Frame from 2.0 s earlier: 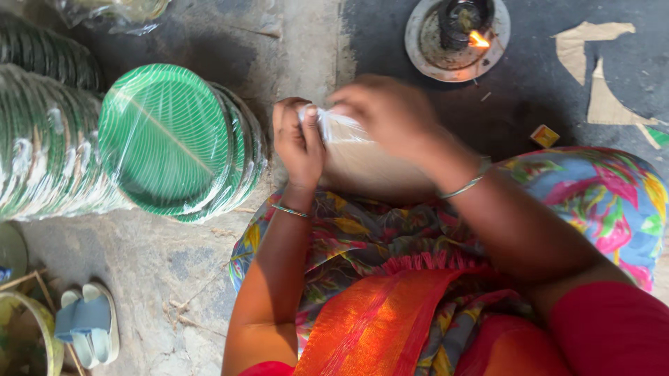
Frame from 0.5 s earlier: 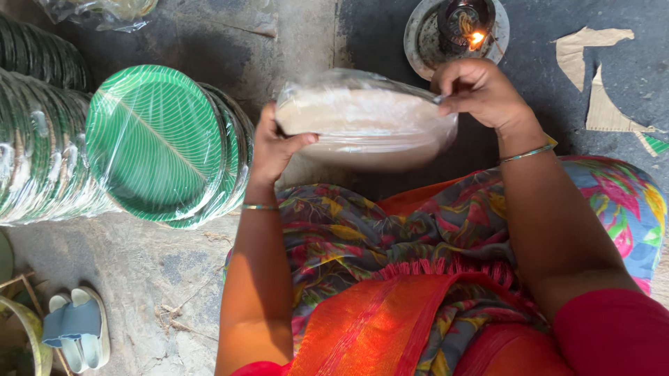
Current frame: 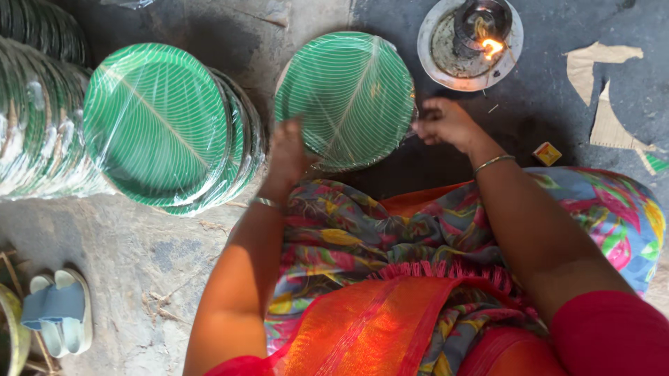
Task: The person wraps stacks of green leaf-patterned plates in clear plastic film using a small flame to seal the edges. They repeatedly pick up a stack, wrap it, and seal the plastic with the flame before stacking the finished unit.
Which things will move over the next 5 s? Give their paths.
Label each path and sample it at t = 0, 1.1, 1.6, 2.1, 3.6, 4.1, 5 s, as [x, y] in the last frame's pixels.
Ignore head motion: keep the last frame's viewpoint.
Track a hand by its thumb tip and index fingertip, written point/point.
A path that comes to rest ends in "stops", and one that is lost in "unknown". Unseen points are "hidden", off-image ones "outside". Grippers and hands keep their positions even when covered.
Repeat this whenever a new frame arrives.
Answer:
plastic-wrapped pack of green plates: [345, 101] [350, 98] [436, 157] [397, 124] [429, 134] [422, 121] [178, 89]
left hand: [322, 162]/[301, 120] [306, 169]/[303, 170] [209, 130]/[209, 138] [312, 87]/[307, 87] [368, 90]/[354, 92] [369, 112]/[352, 90] [150, 201]/[135, 214]
right hand: [418, 124]/[421, 106] [416, 140]/[416, 134] [507, 92]/[502, 84] [465, 70]/[468, 67] [474, 62]/[476, 57] [499, 76]/[501, 70] [190, 158]/[170, 152]

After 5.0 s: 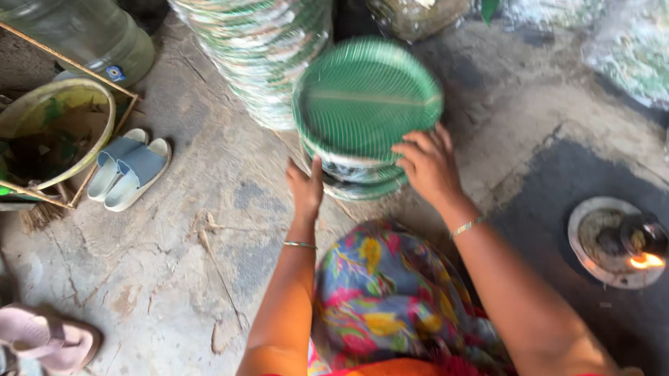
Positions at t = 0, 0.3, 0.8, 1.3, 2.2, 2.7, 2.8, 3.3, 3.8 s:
plastic-wrapped pack of green plates: [368, 102] [382, 121] [378, 120] [330, 122] [313, 115] stops
short pile of wrapped green plate packs: [358, 175] [368, 178] [369, 176] [321, 171] [340, 136] stops
tall pile of green plates in loose plastic: [632, 52] [632, 52] [632, 52] [632, 52] [632, 52] outside outside outside outside
left hand: [316, 156]/[286, 154] [312, 162]/[303, 162] [310, 172]/[316, 175] [281, 165]/[301, 150] [373, 222]/[369, 202] unknown
right hand: [403, 157]/[399, 143] [444, 127]/[458, 116] [425, 144]/[404, 144] [404, 149]/[396, 145] outside outside outside [639, 157]/[649, 156] [627, 130]/[632, 132]

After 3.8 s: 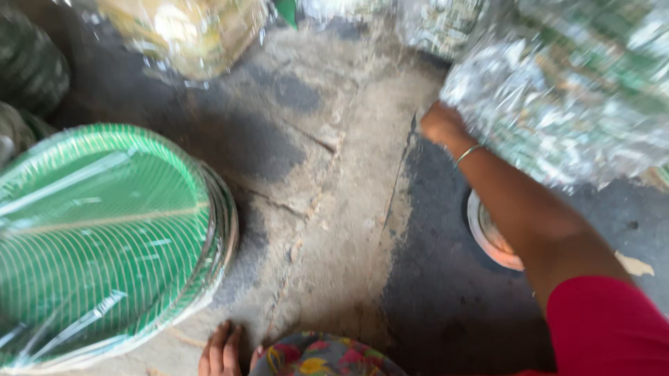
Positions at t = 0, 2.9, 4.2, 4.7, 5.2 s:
plastic-wrapped pack of green plates: hidden hidden [388, 257] [382, 270] [482, 353]
tall pile of green plates in loose plastic: [559, 94] [444, 158] stops
left hand: [258, 340]/[237, 327] outside [264, 336]/[262, 338] [320, 313]/[301, 306] [357, 367]/[355, 355]
right hand: [431, 123]/[435, 122] outside/[550, 355] [490, 373]/[491, 370] [411, 325]/[413, 314] [540, 336]/[533, 314]

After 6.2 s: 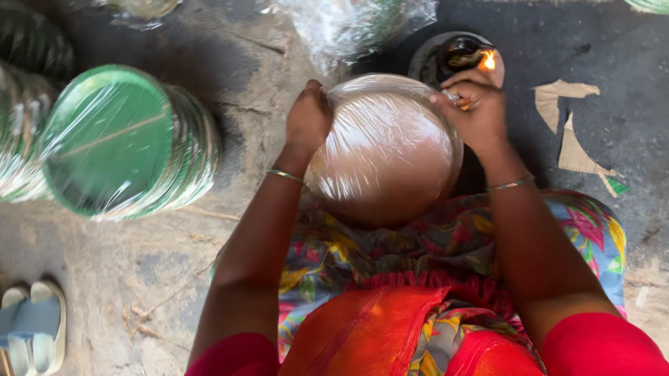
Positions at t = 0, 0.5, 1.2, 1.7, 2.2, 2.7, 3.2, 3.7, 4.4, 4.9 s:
plastic-wrapped pack of green plates: [384, 149] [424, 130] [378, 147] [373, 144] [412, 137] [387, 143] [395, 159] [408, 139] [349, 111] [356, 130]
left hand: [326, 95]/[321, 92] [376, 75]/[370, 78] [339, 83]/[333, 84] [335, 79]/[329, 81] [365, 78]/[359, 83] [323, 91]/[324, 90] [295, 95]/[317, 106] [359, 157]/[338, 147] [339, 163]/[318, 133] [320, 192]/[316, 184]
right hand: [435, 97]/[442, 94] [479, 74]/[490, 68] [431, 110]/[449, 99] [425, 112]/[449, 101] [464, 87]/[487, 78] [408, 125]/[403, 108] [353, 117]/[354, 114] [459, 90]/[461, 91] [433, 101]/[432, 90] [421, 177]/[423, 181]

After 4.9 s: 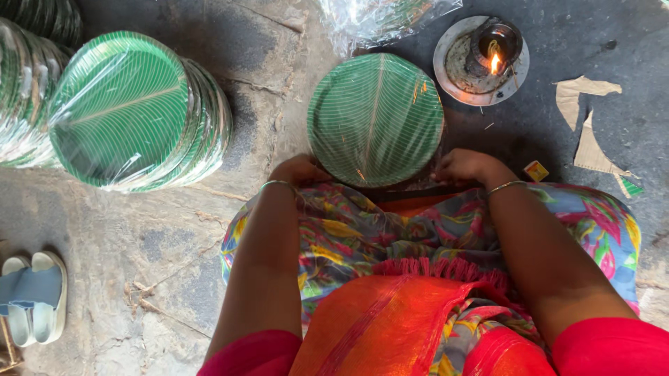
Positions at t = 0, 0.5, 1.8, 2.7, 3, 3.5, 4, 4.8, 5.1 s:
plastic-wrapped pack of green plates: [375, 120] [430, 178] [448, 120] [442, 132] [445, 130] [366, 107] outside outside outside
left hand: [330, 180]/[326, 171] [277, 98]/[286, 90] [371, 87]/[367, 91] [381, 71]/[368, 74] [385, 130]/[368, 112] [340, 146]/[310, 93] [117, 162]/[89, 180] outside unknown
right hand: [433, 176]/[435, 180] [525, 111]/[517, 106] [502, 84]/[513, 77] [470, 86]/[470, 82] [502, 84]/[501, 83] [424, 141]/[425, 106] [149, 99]/[129, 101] [347, 98]/[338, 87] [444, 91]/[436, 74]

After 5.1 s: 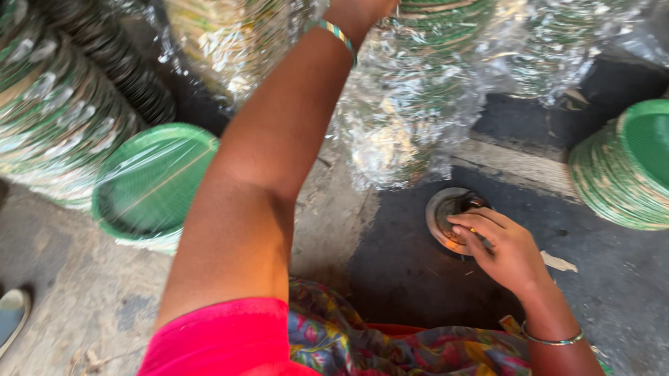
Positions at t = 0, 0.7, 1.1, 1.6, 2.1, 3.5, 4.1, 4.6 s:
plastic-wrapped pack of green plates: hidden hidden [358, 241] [352, 218] [347, 223] [411, 255] [439, 262] [425, 256]
right hand: [460, 231]/[454, 218] [527, 207]/[558, 160] [453, 200]/[453, 201] [417, 301]/[430, 301] [371, 275]/[385, 271] [464, 229]/[471, 227] [488, 232]/[498, 228] [444, 241]/[439, 229]

